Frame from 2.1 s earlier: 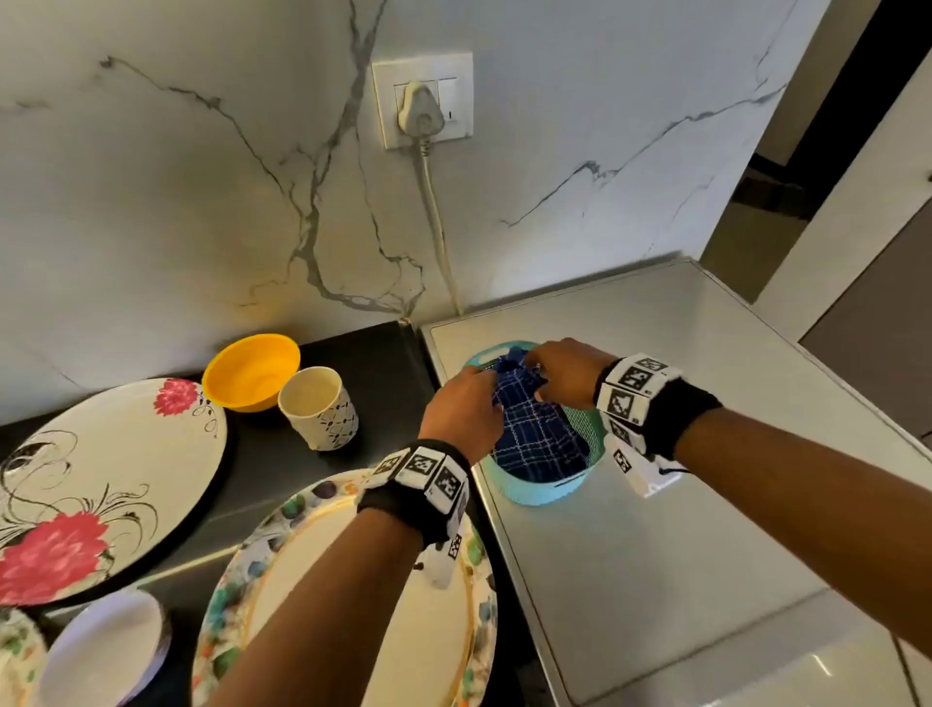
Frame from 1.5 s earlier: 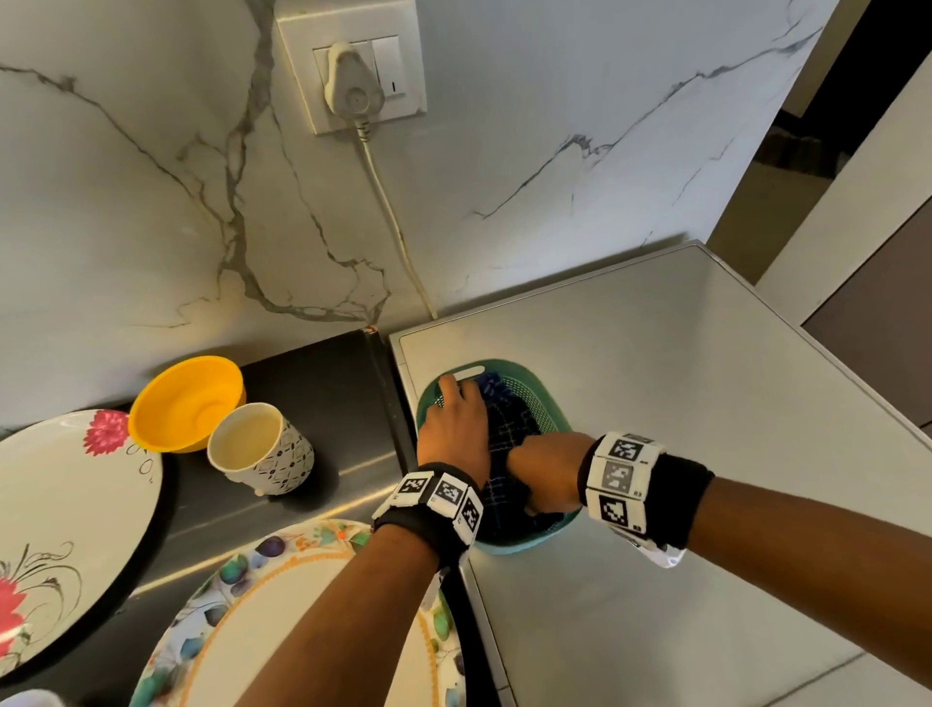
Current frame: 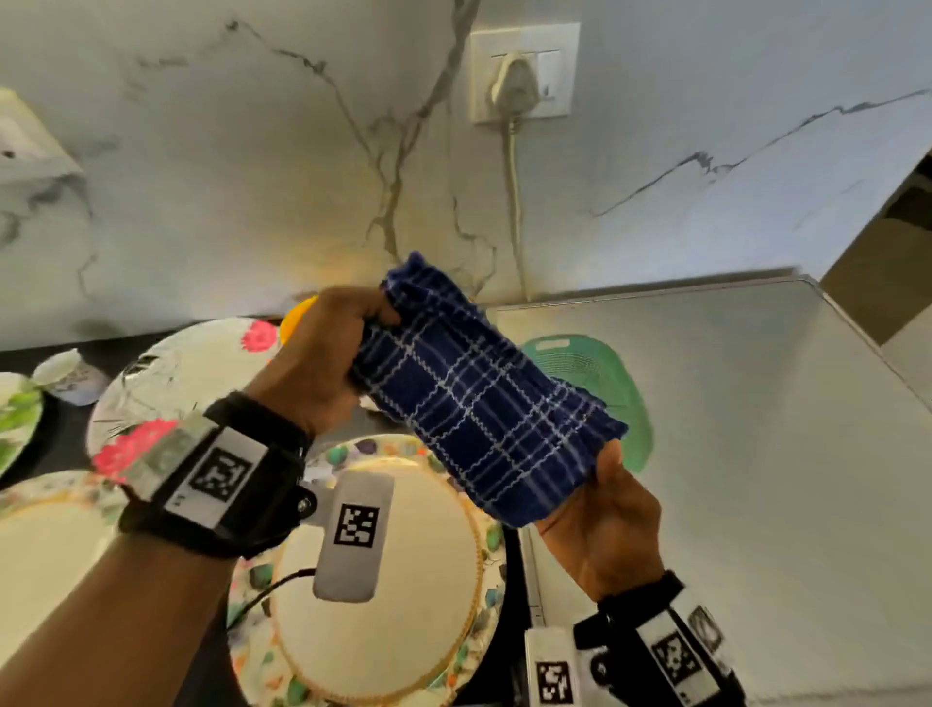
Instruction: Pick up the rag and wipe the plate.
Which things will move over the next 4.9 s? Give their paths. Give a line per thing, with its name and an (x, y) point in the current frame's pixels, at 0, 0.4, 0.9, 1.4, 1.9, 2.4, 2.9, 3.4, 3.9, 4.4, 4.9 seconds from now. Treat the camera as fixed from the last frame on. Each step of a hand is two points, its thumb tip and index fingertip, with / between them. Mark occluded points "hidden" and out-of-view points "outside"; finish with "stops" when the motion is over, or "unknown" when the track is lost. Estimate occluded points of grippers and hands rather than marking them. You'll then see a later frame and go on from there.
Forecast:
blue checked rag: (484, 401) (435, 482) (477, 533) (492, 521) (488, 593) (335, 571) (303, 689) outside (357, 648) (370, 629) outside
plate with multicoloured patterned rim: (373, 580) (373, 580) (373, 580) (382, 574) (223, 601) (216, 617) (221, 596) (220, 590) (229, 597) (239, 596) (249, 596)
left hand: (405, 316)/(421, 306) (376, 411)/(384, 400) (328, 573)/(334, 583) (285, 682)/(271, 691) (21, 645)/(13, 630) (8, 692)/outside outside/(20, 608) outside/(18, 602) (9, 661)/(28, 610) (24, 668)/(48, 607) (34, 663)/(57, 605)
right hand: (602, 451)/(543, 400) (467, 477)/(461, 453) (469, 536)/(470, 498) (478, 538)/(495, 481) (487, 598)/(480, 569) (353, 601)/(343, 537) outside/(303, 660) outside (375, 699)/(355, 633) (389, 677)/(371, 624) outside

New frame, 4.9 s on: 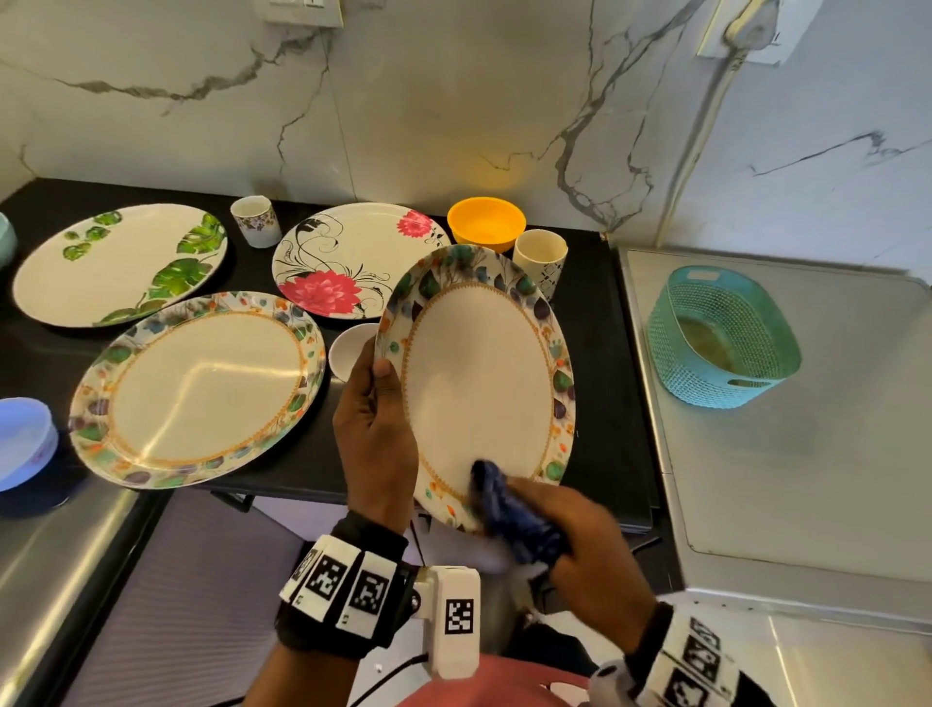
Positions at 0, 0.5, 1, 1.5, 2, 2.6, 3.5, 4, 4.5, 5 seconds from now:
blue checked rag: (514, 513) (464, 400) (472, 363) (474, 384) (490, 412) (489, 353) (480, 412) (486, 372) (524, 330) (513, 337)
plate with multicoloured patterned rim: (475, 389) (501, 402) (526, 415) (521, 399) (531, 399) (528, 413) (508, 406) (502, 405) (498, 397) (494, 392)
left hand: (380, 363)/(384, 333) (412, 357)/(431, 329) (434, 357)/(451, 322) (429, 346)/(455, 324) (440, 348)/(458, 319) (446, 364)/(459, 326) (428, 358)/(440, 322) (418, 359)/(426, 320) (422, 359)/(424, 318) (419, 352)/(426, 316)
right hand: (528, 539)/(499, 483) (464, 432)/(446, 364) (481, 384)/(469, 318) (472, 418)/(448, 356) (480, 437)/(461, 372) (485, 366)/(481, 311) (481, 427)/(470, 372) (485, 391)/(476, 348) (527, 350)/(519, 302) (509, 353)/(511, 306)

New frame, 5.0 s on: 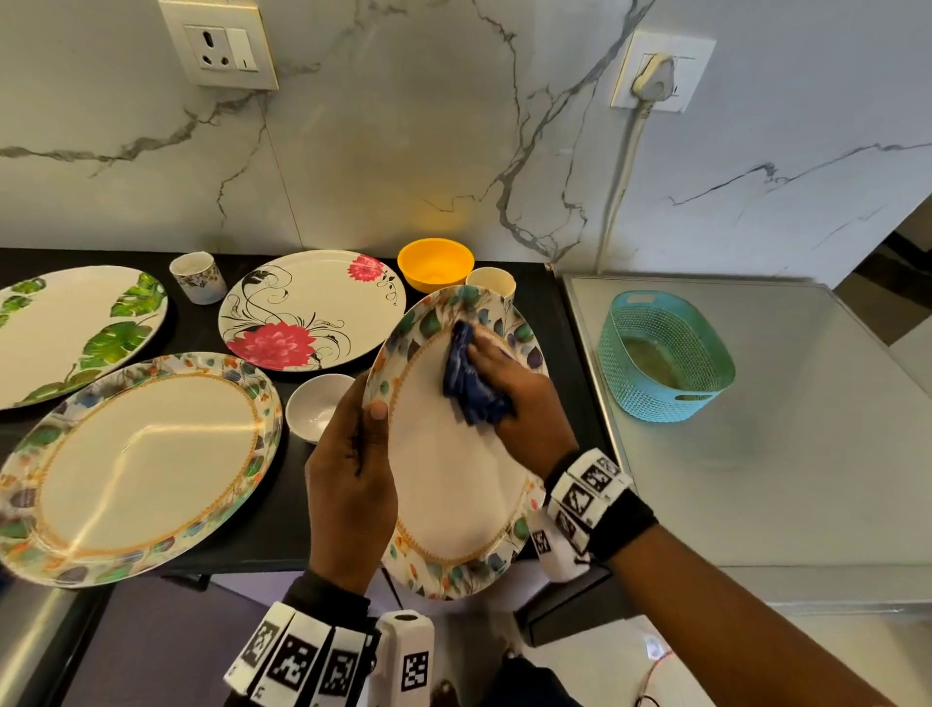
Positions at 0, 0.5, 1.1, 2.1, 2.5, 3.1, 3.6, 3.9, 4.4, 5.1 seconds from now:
blue checked rag: (472, 379) (502, 354) (521, 394) (426, 583) (416, 379) (425, 414) (423, 377) (438, 356) (476, 339) (477, 299)
plate with multicoloured patterned rim: (457, 442) (462, 445) (451, 438) (443, 452) (449, 459) (478, 422) (505, 415) (502, 413) (504, 400) (525, 396)
left hand: (379, 410)/(383, 372) (387, 411)/(387, 370) (377, 416)/(376, 375) (342, 412)/(373, 379) (368, 416)/(392, 376) (386, 388)/(408, 357) (423, 386)/(409, 358) (415, 390)/(417, 358) (423, 375)/(422, 344) (458, 361)/(450, 324)
right hand: (469, 395)/(466, 349) (499, 372)/(500, 332) (525, 410)/(520, 365) (436, 600)/(401, 538) (419, 405)/(405, 355) (422, 428)/(412, 384) (439, 385)/(426, 344) (444, 364)/(435, 325) (479, 343)/(464, 316) (486, 337)/(468, 287)

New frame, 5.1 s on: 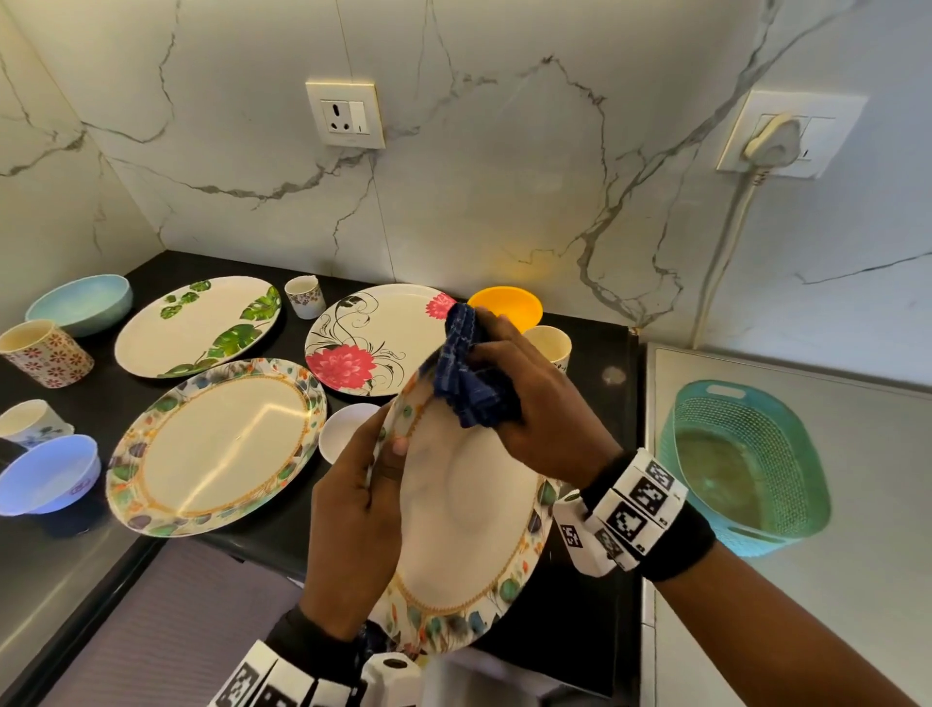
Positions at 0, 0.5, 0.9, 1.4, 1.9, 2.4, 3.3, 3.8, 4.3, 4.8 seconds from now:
blue checked rag: (470, 372) (510, 358) (494, 359) (514, 349) (540, 355) (551, 381) (550, 450) (568, 468) (546, 558) (522, 625)
plate with multicoloured patterned rim: (465, 493) (471, 495) (474, 492) (473, 482) (482, 478) (475, 470) (473, 468) (505, 456) (503, 462) (478, 473)
left hand: (402, 440)/(406, 400) (412, 454)/(397, 415) (423, 453)/(416, 414) (409, 462)/(407, 417) (425, 456)/(426, 409) (424, 460)/(419, 419) (409, 445)/(406, 414) (450, 447)/(446, 411) (444, 458)/(436, 426) (398, 471)/(394, 431)
right hand: (474, 412)/(462, 359) (508, 378)/(497, 316) (503, 366)/(495, 307) (520, 366)/(525, 313) (545, 355)/(550, 333) (551, 397)/(563, 389) (553, 468)/(560, 450) (583, 491)/(586, 476) (563, 575)/(550, 552) (530, 630)/(496, 601)

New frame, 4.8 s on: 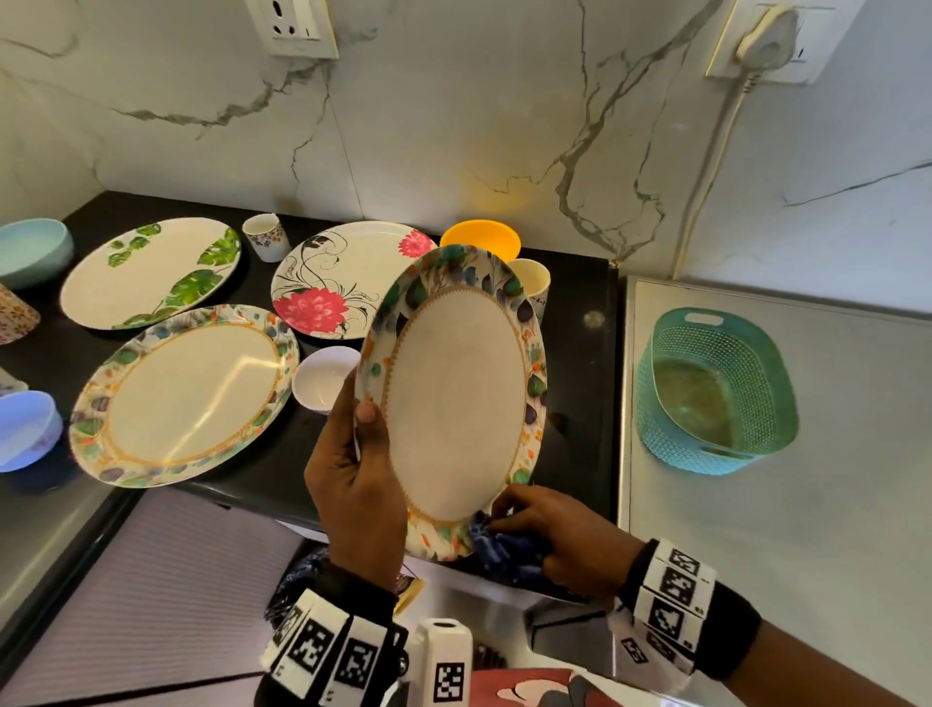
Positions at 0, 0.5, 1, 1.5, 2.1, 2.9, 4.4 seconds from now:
blue checked rag: (502, 547) (444, 531) (451, 337) (572, 248) (567, 310) (585, 352) (700, 416)
plate with multicoloured patterned rim: (453, 402) (453, 402) (476, 415) (452, 413) (470, 421) (487, 419) (514, 352)
left hand: (368, 403)/(363, 365) (346, 390)/(384, 349) (402, 378)/(409, 342) (376, 369)/(376, 328) (396, 395)/(402, 352) (454, 368)/(451, 309) (345, 332)/(359, 329)
right hand: (511, 550)/(478, 527) (438, 541)/(405, 505) (445, 354)/(440, 305) (567, 249)/(556, 234) (544, 322)/(533, 254) (572, 363)/(570, 294) (669, 390)/(731, 360)

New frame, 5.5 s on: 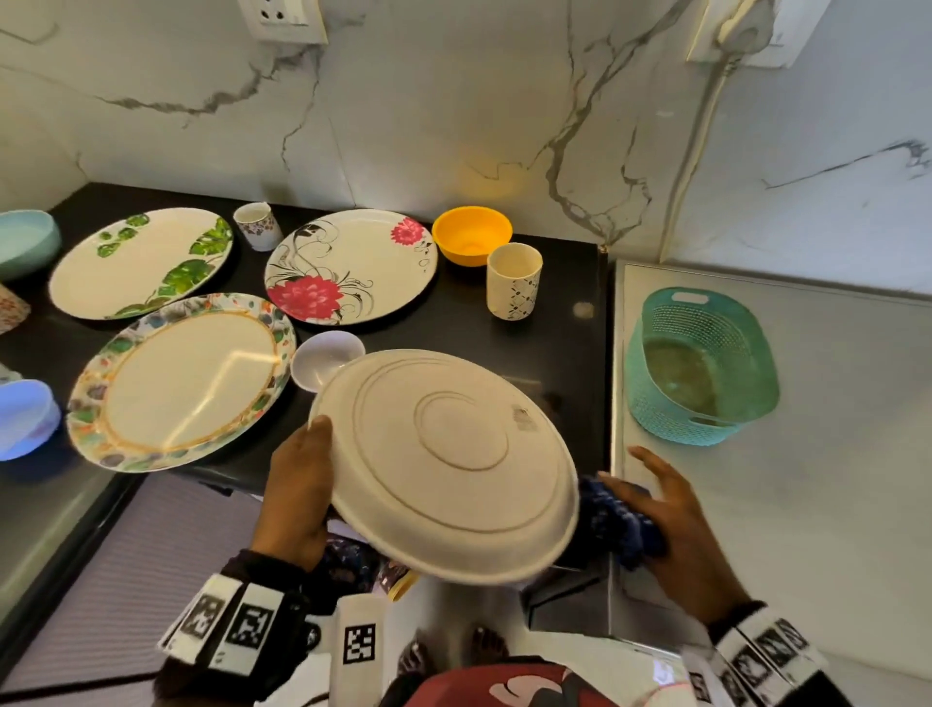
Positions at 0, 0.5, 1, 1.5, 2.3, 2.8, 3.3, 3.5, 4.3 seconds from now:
blue checked rag: (617, 522) (561, 394) (446, 335) (446, 315) (467, 291) (465, 297) (432, 448) (481, 331) (491, 357)
plate with multicoloured patterned rim: (449, 461) (450, 453) (455, 418) (461, 401) (460, 396) (459, 411) (458, 407) (458, 415) (455, 428)
left hand: (333, 416)/(361, 420) (331, 390)/(360, 400) (354, 355)/(376, 397) (368, 340)/(385, 381) (365, 348)/(385, 384) (367, 352)/(374, 398) (381, 355)/(377, 378) (395, 367)/(376, 376) (387, 385)/(371, 386)
right hand: (611, 526)/(598, 468) (561, 394)/(561, 353) (457, 367)/(442, 299) (459, 352)/(432, 285) (469, 318)/(459, 263) (479, 328)/(461, 270) (435, 486)/(407, 435) (486, 367)/(470, 318) (509, 378)/(488, 335)

